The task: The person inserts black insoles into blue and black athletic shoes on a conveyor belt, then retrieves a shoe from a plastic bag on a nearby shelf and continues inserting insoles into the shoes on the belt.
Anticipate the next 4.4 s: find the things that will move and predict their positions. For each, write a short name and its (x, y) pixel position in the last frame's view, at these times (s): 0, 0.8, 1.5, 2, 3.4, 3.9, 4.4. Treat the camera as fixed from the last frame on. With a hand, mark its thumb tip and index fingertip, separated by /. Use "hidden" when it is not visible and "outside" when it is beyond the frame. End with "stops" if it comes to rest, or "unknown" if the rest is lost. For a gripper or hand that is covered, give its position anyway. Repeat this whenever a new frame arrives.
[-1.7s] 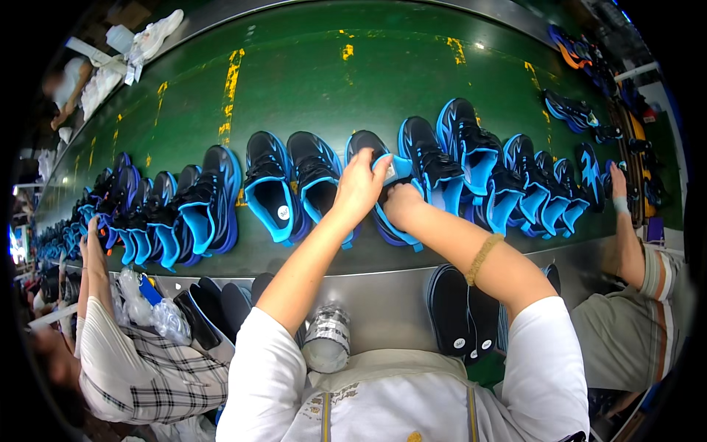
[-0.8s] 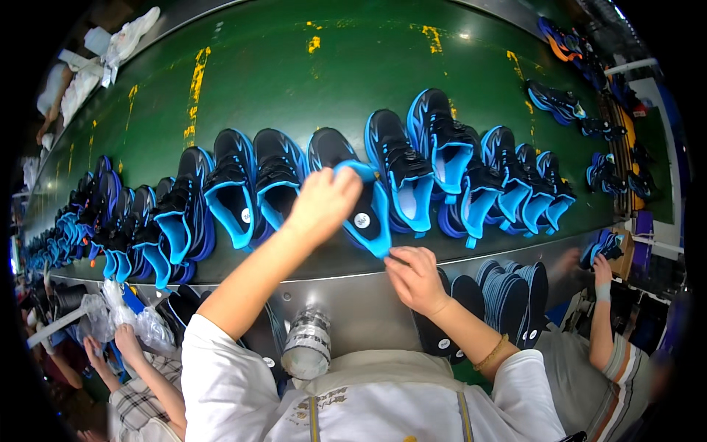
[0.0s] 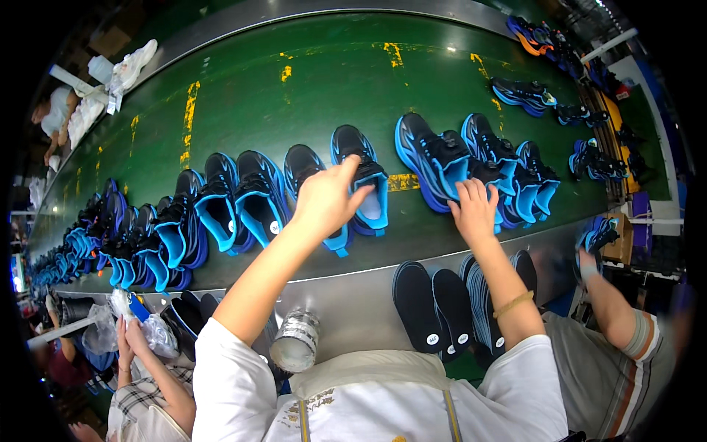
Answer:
black and blue athletic shoe: (360, 179) (380, 188) (371, 187) (376, 187) (380, 190) (378, 184) (377, 180)
black and blue athletic shoe: (482, 186) (467, 181) stops
black insole with blue underside: hidden (472, 276) (388, 192) (394, 192) hidden hidden hidden
left hand: (369, 187)/(357, 160) (380, 161)/(363, 172) (385, 171)/(368, 178) (391, 177)/(375, 177) (388, 162)/(376, 175) (405, 185)/(391, 171) (412, 185)/(398, 167)
right hand: (453, 202)/(459, 184) (474, 314)/(478, 308) (398, 211)/(398, 208) (402, 206)/(403, 203) (399, 208)/(398, 207) (377, 199)/(371, 189) (371, 192)/(370, 187)

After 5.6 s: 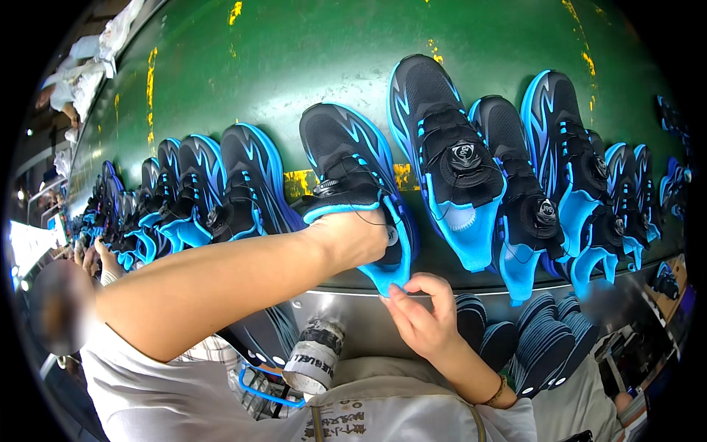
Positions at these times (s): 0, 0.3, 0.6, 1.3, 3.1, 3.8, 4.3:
black and blue athletic shoe: (353, 188) (354, 187) (357, 182) (373, 167) (358, 198) (358, 192) (358, 192)
black and blue athletic shoe: (445, 160) (445, 160) (445, 160) (445, 160) (445, 160) (445, 160) (483, 148)
left hand: (348, 241)/(357, 227) (350, 244)/(354, 231) (375, 258)/(374, 255) (375, 209)/(353, 163) (329, 216)/(330, 202) (424, 257)/(399, 240) (517, 122)/(489, 100)
right hand: (388, 299)/(393, 288) (392, 299)/(396, 288) (394, 290)/(401, 279) (366, 196)/(349, 173) (431, 307)/(424, 285) (521, 265)/(529, 239) (484, 363)/(510, 357)

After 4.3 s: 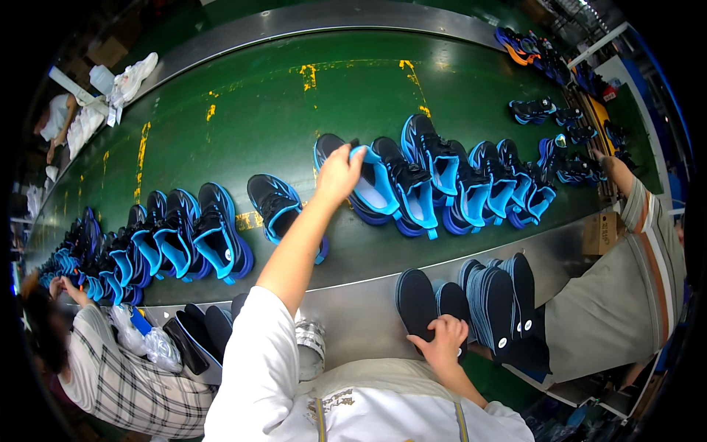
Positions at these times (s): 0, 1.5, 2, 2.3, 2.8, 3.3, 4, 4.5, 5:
black and blue athletic shoe: (357, 179) (356, 209) (360, 208) (358, 210) (362, 211) (359, 212) stops
black insole with blue underside: (452, 309) (371, 217) (374, 216) (371, 217) (380, 231) stops
black insole with blue underside: hidden hidden hidden hidden hidden (476, 297) (487, 240) (410, 198) (408, 202)
left hand: (363, 153)/(351, 149) (367, 189)/(358, 201) (366, 189)/(361, 205) (365, 184)/(352, 178) (369, 224)/(369, 212) (349, 207)/(348, 203) (418, 195)/(408, 164) (408, 168)/(396, 178) (405, 171)/(385, 177)
right hand: (415, 336)/(434, 323) (385, 238)/(385, 236) (379, 233)/(379, 227) (383, 239)/(380, 230) (404, 272)/(403, 259) (453, 306)/(460, 286) (501, 259)/(497, 256) (415, 223)/(416, 223) (414, 220)/(419, 213)

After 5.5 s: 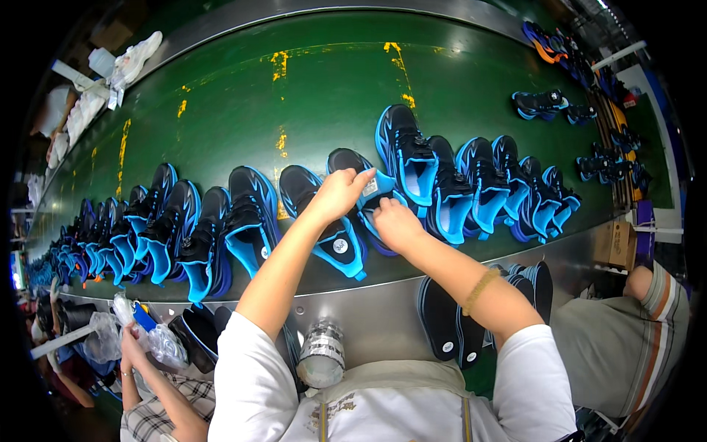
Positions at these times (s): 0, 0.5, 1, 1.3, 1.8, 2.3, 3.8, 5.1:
black and blue athletic shoe: (407, 152) (407, 152) (407, 152) (407, 152) (407, 152) (408, 157) (447, 194) (434, 189)
black and blue athletic shoe: (447, 190) (447, 190) (447, 190) (447, 190) (447, 187) (485, 179) stops
black insole with blue underside: (376, 207) (375, 208) (378, 221) (383, 217) stops
black insole with blue underside: hidden hidden hidden hidden hidden (494, 319) (483, 209) (450, 197)
left hand: (373, 172)/(354, 190) (374, 180)/(354, 190) (373, 183)/(367, 168) (368, 205)/(367, 189) (360, 197)/(355, 194) (414, 160)/(401, 148) (459, 162)/(444, 179) (454, 168)/(438, 177)
right hand: (383, 223)/(383, 219) (387, 231)/(383, 223) (382, 248)/(399, 239) (392, 262)/(394, 249) (434, 241)/(444, 225) (497, 239)/(503, 223) (495, 231)/(495, 230) (448, 215)/(447, 212)

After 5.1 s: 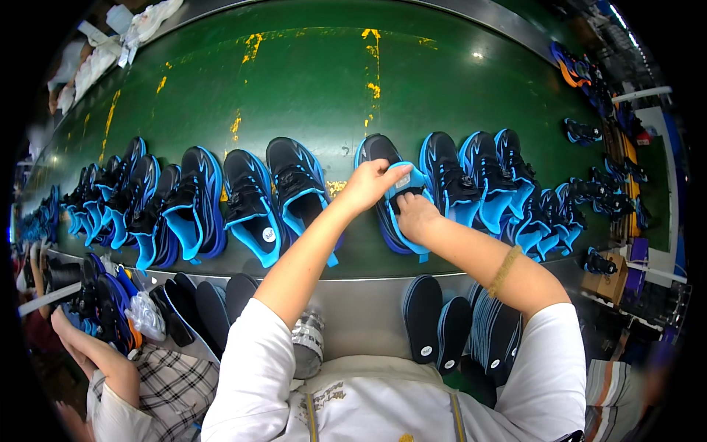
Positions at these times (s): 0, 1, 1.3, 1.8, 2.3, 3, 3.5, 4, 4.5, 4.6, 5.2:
black and blue athletic shoe: (449, 177) (449, 177) (449, 177) (449, 177) (448, 195) (440, 201) (439, 199) (434, 200) (439, 202) (437, 201) (441, 206)
black insole with blue underside: hidden hidden (472, 321) (491, 318) (499, 255) (458, 216) (451, 213) (444, 214) (450, 215) (453, 225) (472, 232)
left hand: (407, 170)/(392, 177) (376, 184)/(371, 176) (371, 182)/(370, 175) (400, 202)/(397, 194) (468, 176)/(442, 176) (459, 186)/(433, 189) (461, 182)/(433, 192) (456, 185)/(430, 190) (453, 180)/(441, 166) (452, 187)/(448, 171) (441, 220)/(444, 214)
right hand: (403, 220)/(404, 216) (399, 258)/(403, 243) (439, 320)/(449, 303) (485, 344)/(495, 331) (492, 245)/(488, 247) (453, 232)/(460, 225) (447, 231)/(448, 227) (442, 237)/(442, 228) (450, 246)/(451, 242) (446, 257)/(452, 252) (455, 279)/(461, 267)

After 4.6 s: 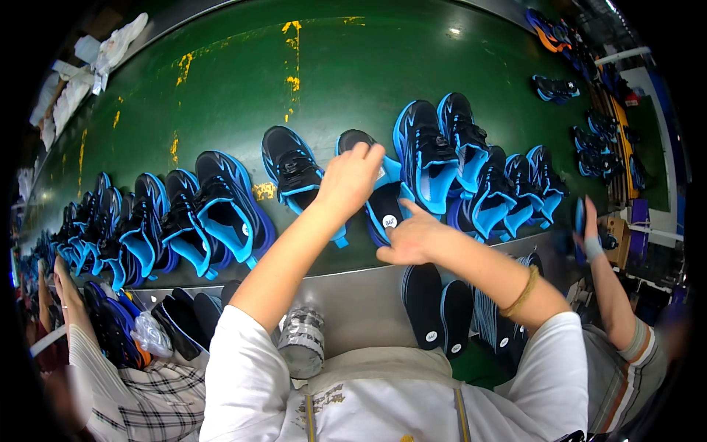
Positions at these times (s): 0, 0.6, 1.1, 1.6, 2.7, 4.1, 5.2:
black and blue athletic shoe: (371, 186) (374, 191) (363, 185) (387, 184) stops
black and blue athletic shoe: (425, 155) (425, 155) (425, 155) (425, 155) (441, 170) stops
black and blue athletic shoe: (487, 194) (487, 194) (494, 182) (508, 163) stops
black insole with blue underside: hidden hidden (467, 316) (476, 304) (480, 191) (445, 177) (449, 187)
left hand: (379, 168)/(371, 151) (370, 207)/(372, 199) (350, 175)/(346, 172) (420, 189)/(406, 188) (451, 137)/(431, 157) (456, 144)/(432, 144) (440, 154)/(434, 151)
right hand: (386, 246)/(399, 238) (401, 269)/(404, 256) (473, 215)/(515, 191) (439, 307)/(451, 290) (497, 222)/(499, 219) (451, 199)/(446, 192) (487, 260)/(493, 243)

